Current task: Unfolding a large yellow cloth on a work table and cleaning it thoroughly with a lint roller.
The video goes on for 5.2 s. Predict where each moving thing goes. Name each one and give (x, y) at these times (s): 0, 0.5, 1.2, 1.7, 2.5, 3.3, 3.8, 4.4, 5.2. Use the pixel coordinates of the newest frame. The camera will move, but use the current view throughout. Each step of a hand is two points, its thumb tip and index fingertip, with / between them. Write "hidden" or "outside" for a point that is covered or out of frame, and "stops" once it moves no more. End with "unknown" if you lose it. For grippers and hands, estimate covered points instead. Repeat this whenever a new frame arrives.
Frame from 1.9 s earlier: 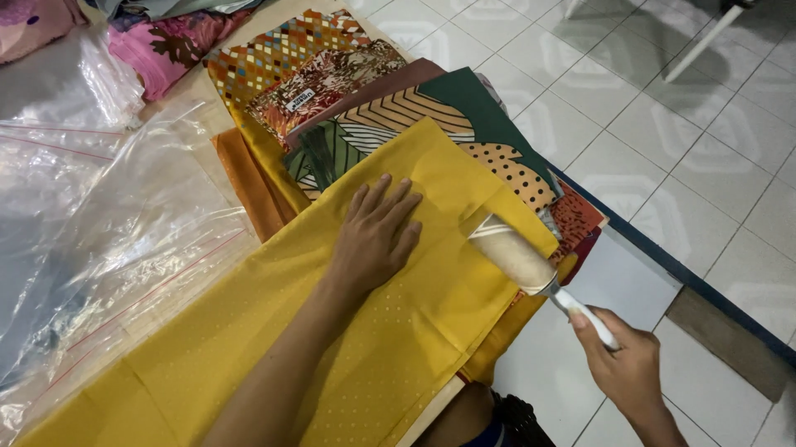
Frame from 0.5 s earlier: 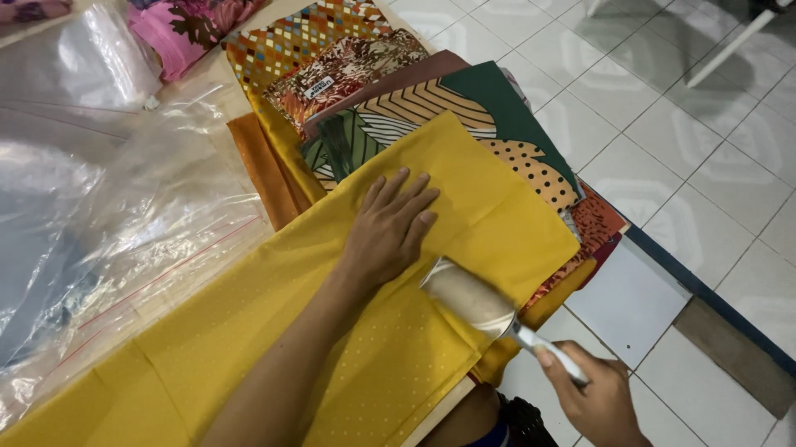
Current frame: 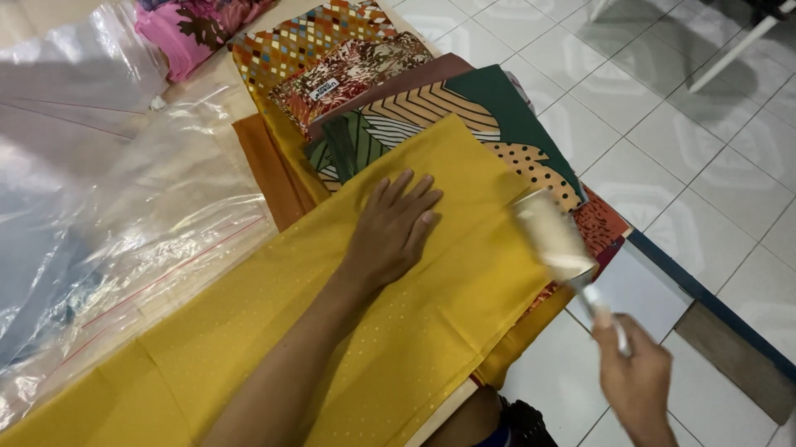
lint roller with white handle: (563, 255) (516, 283) (502, 322) (614, 244) (595, 238) (468, 276) (558, 224) (541, 259) (591, 245)
left hand: (429, 216)/(438, 193) (426, 211)/(438, 191) (431, 217)/(438, 188) (427, 219)/(439, 189) (431, 221)/(439, 184) (365, 189)/(385, 155) (367, 194)/(383, 149) (378, 194)/(398, 154) (427, 223)/(423, 174)
right hand: (600, 322)/(591, 341) (566, 345)/(560, 353) (562, 370)/(556, 391) (661, 298)/(636, 339) (641, 292)/(626, 326) (527, 329)/(526, 344) (601, 284)/(590, 313) (587, 326)/(581, 340) (632, 297)/(619, 340)

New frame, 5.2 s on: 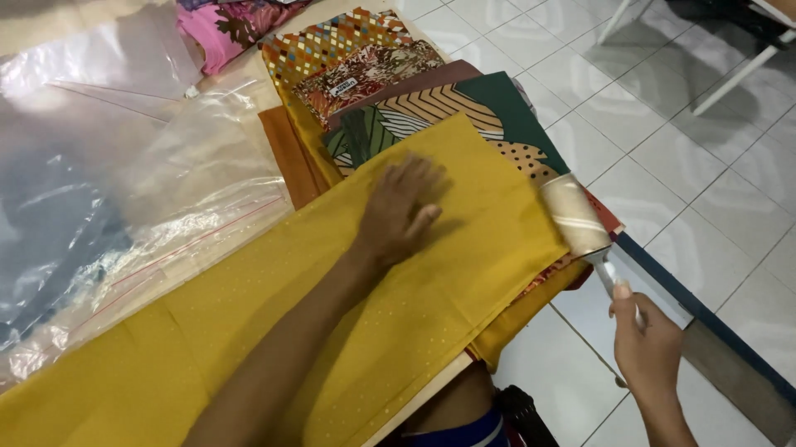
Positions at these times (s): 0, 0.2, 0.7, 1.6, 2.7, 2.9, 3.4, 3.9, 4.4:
lint roller with white handle: (586, 236) (551, 265) (587, 232) (498, 228) (556, 198) (547, 245) (532, 301) (504, 300) (479, 288)
left hand: (435, 204)/(434, 162) (501, 337)/(502, 306) (499, 422)/(509, 349) (496, 365)/(499, 338) (443, 278)/(432, 241) (412, 250)/(420, 229) (416, 253)/(423, 222) stops
right hand: (622, 284)/(610, 326) (597, 318)/(588, 346) (620, 275)/(613, 315) (550, 272)/(543, 271) (595, 237)/(586, 268) (604, 259)/(589, 269) (581, 287)/(567, 279) (548, 284)/(555, 297) (526, 275)/(527, 287)

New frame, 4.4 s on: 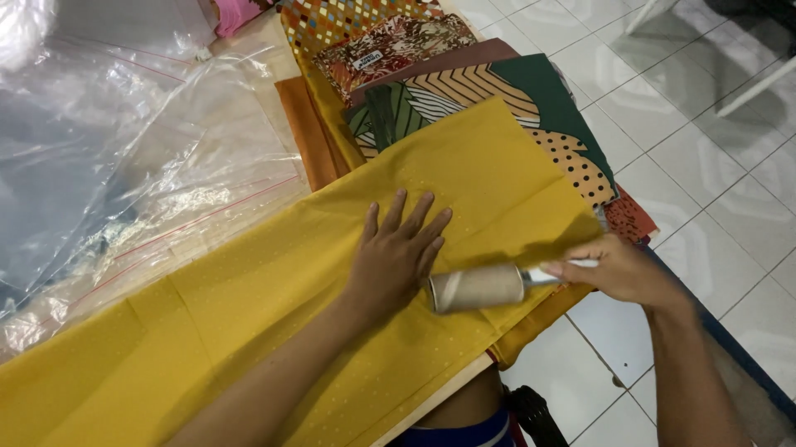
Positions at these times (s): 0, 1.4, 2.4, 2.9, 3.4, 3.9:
lint roller with white handle: (500, 284) (503, 326) (503, 293) (506, 281) (488, 261) (509, 174)
left hand: (438, 246)/(448, 212) (393, 249)/(388, 203) outside/(413, 392) (374, 292)/(405, 272) (409, 267)/(422, 226) (426, 303)/(415, 217)
right hand: (552, 274)/(551, 286) (541, 289)/(531, 288) (550, 268)/(544, 267) (550, 259)/(544, 263) (543, 246)/(535, 253) (558, 197)/(550, 216)

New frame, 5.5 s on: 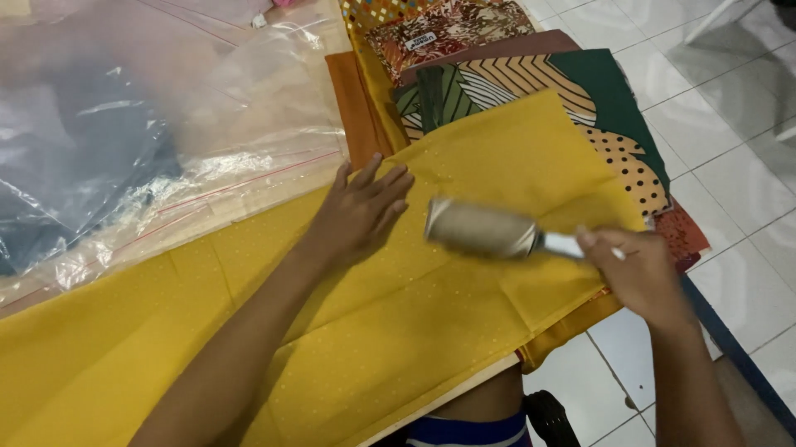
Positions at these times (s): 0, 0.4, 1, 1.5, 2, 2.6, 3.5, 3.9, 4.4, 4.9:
lint roller with white handle: (507, 235) (524, 321) (504, 334) (474, 313) (469, 291) (491, 284) (527, 286) (552, 318) (549, 299) (546, 314)
right hand: (586, 236)/(575, 254) (573, 282)/(629, 295) (550, 291)/(579, 313) (527, 285)/(528, 303) (520, 265)/(532, 292) (539, 260)/(548, 287) (582, 253)/(609, 293) (596, 274)/(596, 296) (602, 265)/(600, 281) (588, 269)/(618, 293)

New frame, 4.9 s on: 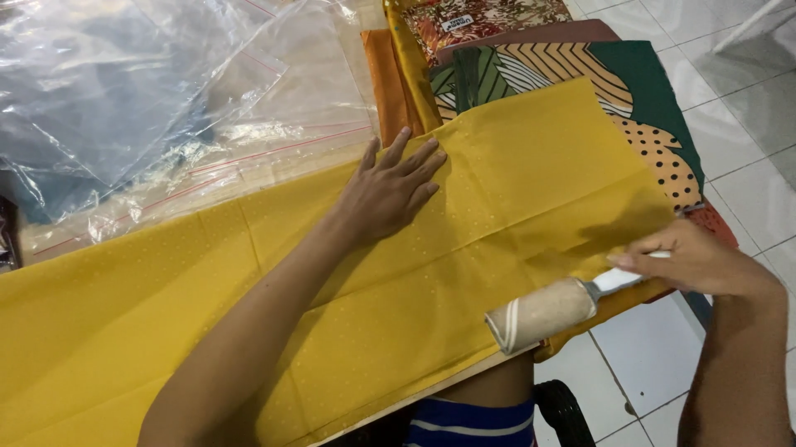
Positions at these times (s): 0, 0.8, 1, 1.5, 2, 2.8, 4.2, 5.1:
lint roller with white handle: (565, 304) (490, 133) (491, 105) (470, 127) (487, 181) (486, 144) (488, 141) (467, 183)
left hand: (436, 188)/(446, 154) (498, 387)/(530, 322) (497, 381)/(533, 323) (498, 384)/(532, 323) (499, 384)/(534, 321) (500, 387)/(534, 325) (497, 385)/(532, 321) (487, 308)/(507, 274)
right hand: (612, 261)/(642, 287) (535, 93)/(536, 114) (535, 72)/(562, 110) (511, 90)/(521, 121) (511, 131)/(527, 158) (525, 110)/(545, 134) (535, 100)/(543, 123) (497, 134)/(496, 146)

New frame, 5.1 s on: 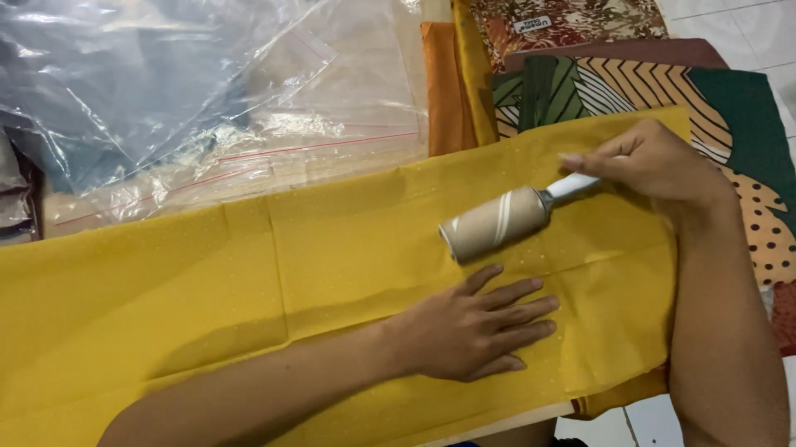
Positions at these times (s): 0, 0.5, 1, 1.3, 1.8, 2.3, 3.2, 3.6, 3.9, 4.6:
lint roller with white handle: (519, 212) (518, 215) (516, 202) (490, 162) (479, 159) (500, 148) (487, 166) (469, 245) (457, 310) (410, 359)
left hand: (525, 364)/(552, 328) (522, 367)/(550, 327) (520, 369)/(553, 326) (519, 370)/(554, 326) (521, 369)/(553, 325) (485, 293)/(491, 270) (381, 250)/(371, 186) (374, 244)/(374, 188) (376, 244)/(388, 199) (377, 245)/(388, 196)
right hand: (565, 164)/(560, 176) (563, 162)/(563, 183) (567, 149)/(563, 173) (551, 125)/(554, 148) (540, 127)/(557, 162) (563, 123)/(613, 164) (535, 160)/(590, 190) (534, 232)/(555, 250) (521, 314)/(531, 305) (477, 368)/(491, 350)

